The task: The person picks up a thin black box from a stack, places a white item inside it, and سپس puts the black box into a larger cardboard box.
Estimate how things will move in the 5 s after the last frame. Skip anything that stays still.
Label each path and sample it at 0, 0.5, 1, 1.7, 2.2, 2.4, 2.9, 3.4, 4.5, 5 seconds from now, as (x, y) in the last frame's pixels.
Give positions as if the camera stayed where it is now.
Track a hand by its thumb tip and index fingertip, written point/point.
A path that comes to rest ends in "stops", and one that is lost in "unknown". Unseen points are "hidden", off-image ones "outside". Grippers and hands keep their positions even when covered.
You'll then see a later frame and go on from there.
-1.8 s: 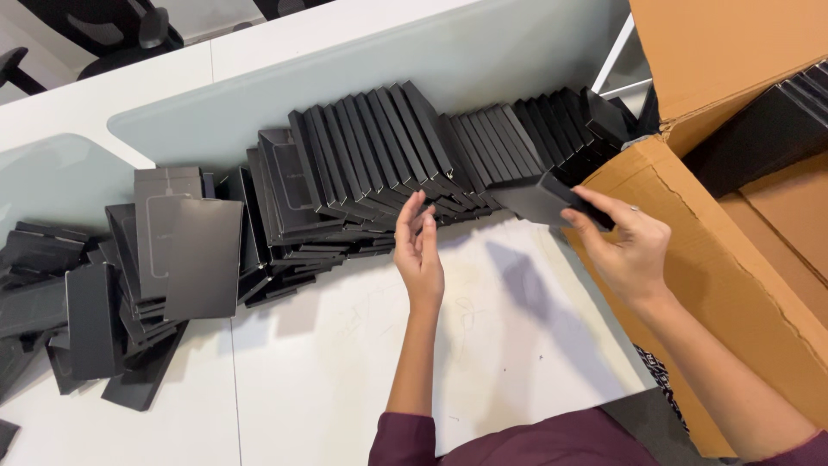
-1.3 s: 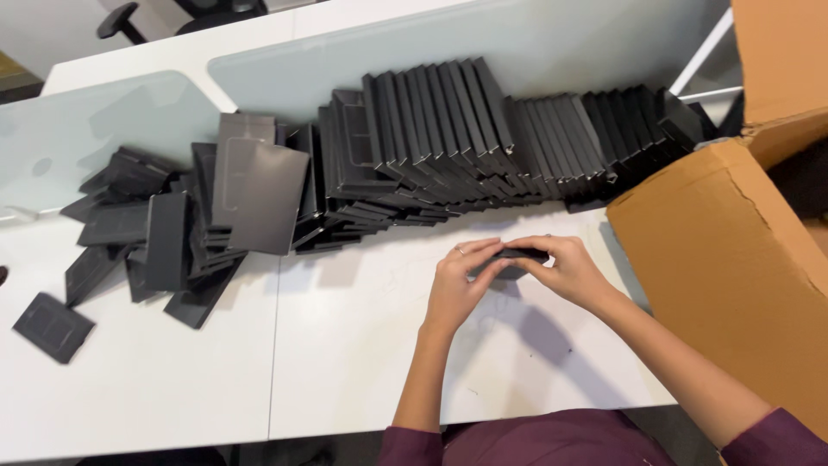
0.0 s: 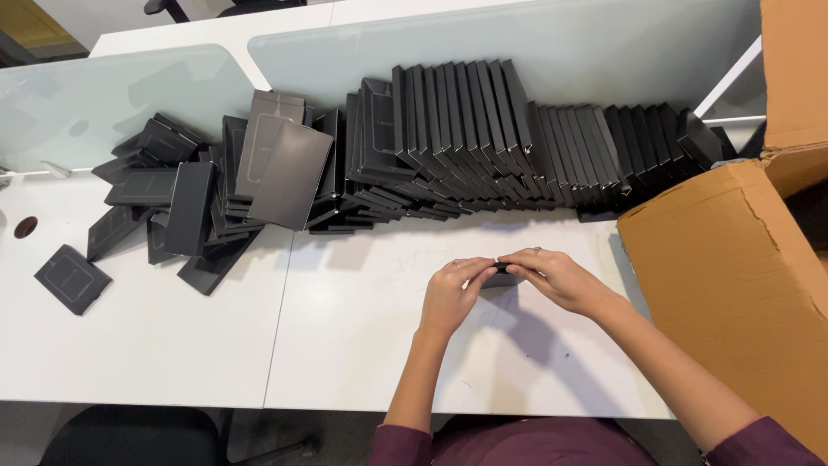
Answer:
left hand: (492, 270)/(491, 262) (484, 263)/(486, 260) (485, 260)/(477, 232) (482, 256)/(478, 237) (466, 257)/(463, 229) (467, 262)/(480, 261) (465, 267)/(496, 257) (462, 263)/(490, 256) (448, 255)/(455, 241) (481, 258)/(470, 234)
right hand: (513, 271)/(503, 260) (511, 278)/(504, 263) (510, 258)/(506, 255) (508, 261)/(505, 249) (536, 251)/(512, 242) (539, 250)/(514, 241) (535, 249)/(513, 241) (503, 263)/(508, 244) (539, 253)/(514, 238) (530, 259)/(520, 236)

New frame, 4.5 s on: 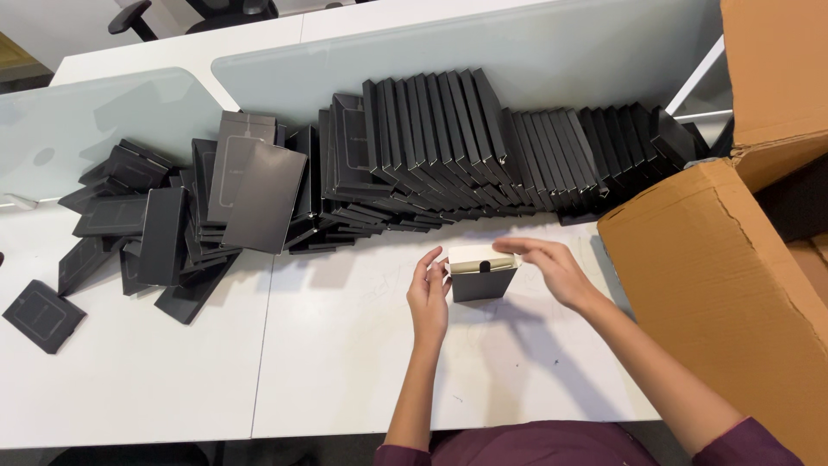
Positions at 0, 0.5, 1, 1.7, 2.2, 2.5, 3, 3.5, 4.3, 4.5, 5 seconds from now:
thin black box: (481, 281) (485, 279) (486, 279) (486, 281) (486, 283) (487, 285) (484, 286) (553, 239) outside outside outside
left hand: (434, 263)/(441, 248) (467, 264)/(455, 240) (481, 275)/(459, 239) (473, 269)/(476, 264) (475, 274)/(480, 264) (474, 275)/(479, 265) (473, 277)/(477, 266) (464, 243)/(475, 230) (700, 210)/(689, 181) (738, 198)/(721, 161) (751, 185)/(722, 164)
right hand: (525, 256)/(499, 242) (516, 262)/(505, 240) (515, 263)/(502, 240) (516, 263)/(506, 257) (519, 270)/(506, 261) (522, 273)/(506, 264) (505, 287)/(507, 275) (605, 246)/(618, 240) outside outside outside

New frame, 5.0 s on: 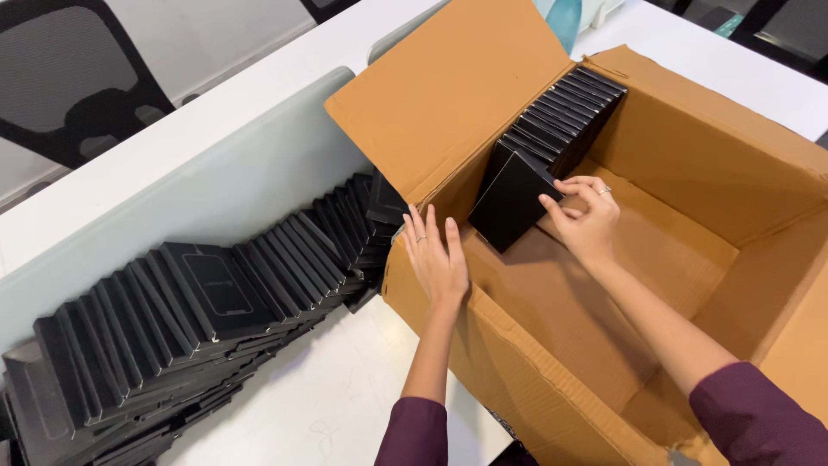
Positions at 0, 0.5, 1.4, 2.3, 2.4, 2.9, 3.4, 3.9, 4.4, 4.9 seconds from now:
thin black box: (220, 287) (220, 287) (220, 287) (220, 287) (220, 287) (224, 288) (277, 288) (312, 372) (315, 433) (332, 432)
left hand: (450, 221)/(430, 206) (444, 224)/(431, 207) (446, 223)/(432, 207) (293, 314)/(289, 286) (266, 340)/(260, 309) (214, 398)/(213, 363) (206, 423)/(211, 387) (284, 415)/(269, 386) (311, 433)/(307, 421) (313, 435)/(315, 433)
right hand: (544, 195)/(555, 185) (522, 182)/(531, 174) (523, 181)/(537, 168) (368, 278)/(366, 253) (337, 307)/(333, 274) (256, 337)/(252, 282) (323, 314)/(321, 284) (346, 364)/(331, 341) (336, 422)/(318, 410) (344, 430)/(327, 416)

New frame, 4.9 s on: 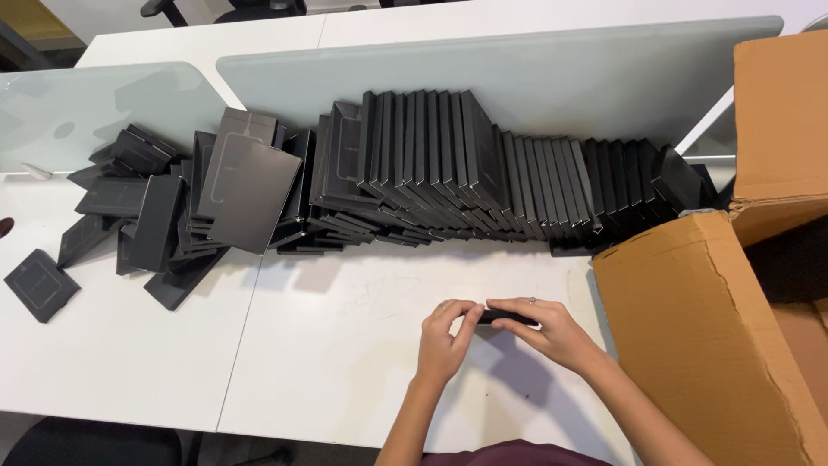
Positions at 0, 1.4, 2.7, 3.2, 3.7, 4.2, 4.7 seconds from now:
thin black box: (502, 318) (503, 314) (498, 301) stops
left hand: (478, 309)/(476, 310) (477, 291)/(480, 278) (461, 287)/(472, 261) (463, 287)/(470, 272) (463, 292)/(494, 287) (462, 287)/(493, 285) (461, 281)/(467, 259)
right hand: (501, 326)/(492, 306) (515, 308)/(513, 289) (538, 280)/(512, 268) (538, 283)/(516, 263) (537, 282)/(515, 262) (516, 286)/(515, 268) (499, 296)/(514, 266)

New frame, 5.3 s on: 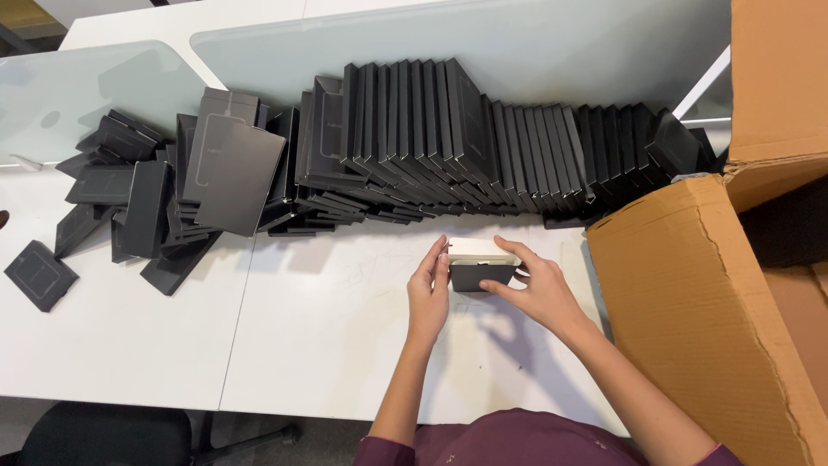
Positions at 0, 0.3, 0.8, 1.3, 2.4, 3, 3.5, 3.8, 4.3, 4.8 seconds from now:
left hand: (443, 256)/(444, 237) (430, 258)/(442, 243) (443, 265)/(440, 248) (470, 272)/(470, 271) (472, 272)/(471, 256) (470, 280)/(454, 243) (454, 271)/(459, 261) (454, 275)/(458, 264) stops
right hand: (483, 288)/(496, 240) (503, 270)/(498, 243) (516, 264)/(499, 246) (507, 276)/(492, 252) (505, 278)/(491, 254) (510, 274)/(496, 262) (502, 275)/(494, 258) (501, 274)/(493, 262) (503, 277)/(492, 264) (490, 282)/(491, 273)

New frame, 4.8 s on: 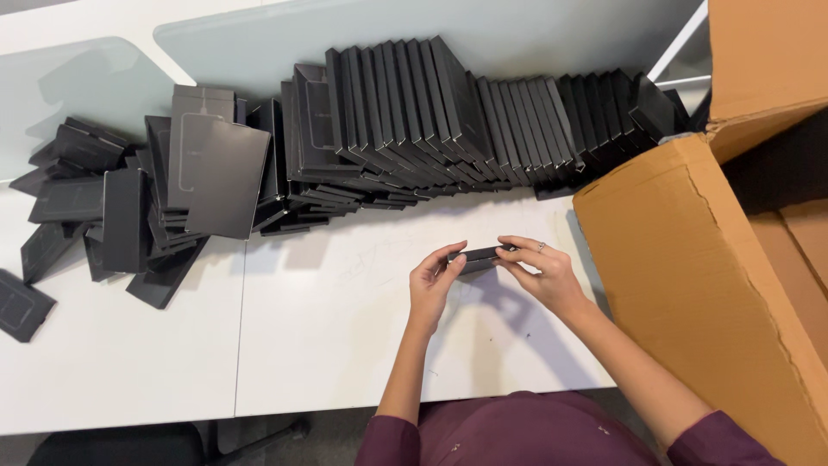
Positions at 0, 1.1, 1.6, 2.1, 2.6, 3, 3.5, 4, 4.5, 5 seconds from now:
thin black box: (480, 259) (723, 199) outside (800, 183) (777, 171) (791, 170) (796, 164) stops
thin black box: (461, 100) (461, 100) (461, 100) (461, 100) (461, 100) (461, 100) (461, 100) (473, 107) (482, 116) (574, 195)
left hand: (462, 260)/(463, 245) (592, 197)/(602, 199) (722, 198)/(690, 163) (723, 200)/(693, 148) (722, 203)/(689, 151) (719, 202)/(688, 156) (516, 168)/(503, 142) (426, 179)/(411, 157) (419, 179)/(406, 157) (503, 217)/(484, 187)
right hand: (501, 261)/(502, 252) (806, 238)/outside outside outside (824, 165)/outside outside (651, 151)/(671, 129) (471, 168)/(489, 117) (499, 174)/(506, 140) (611, 206)/(612, 177)

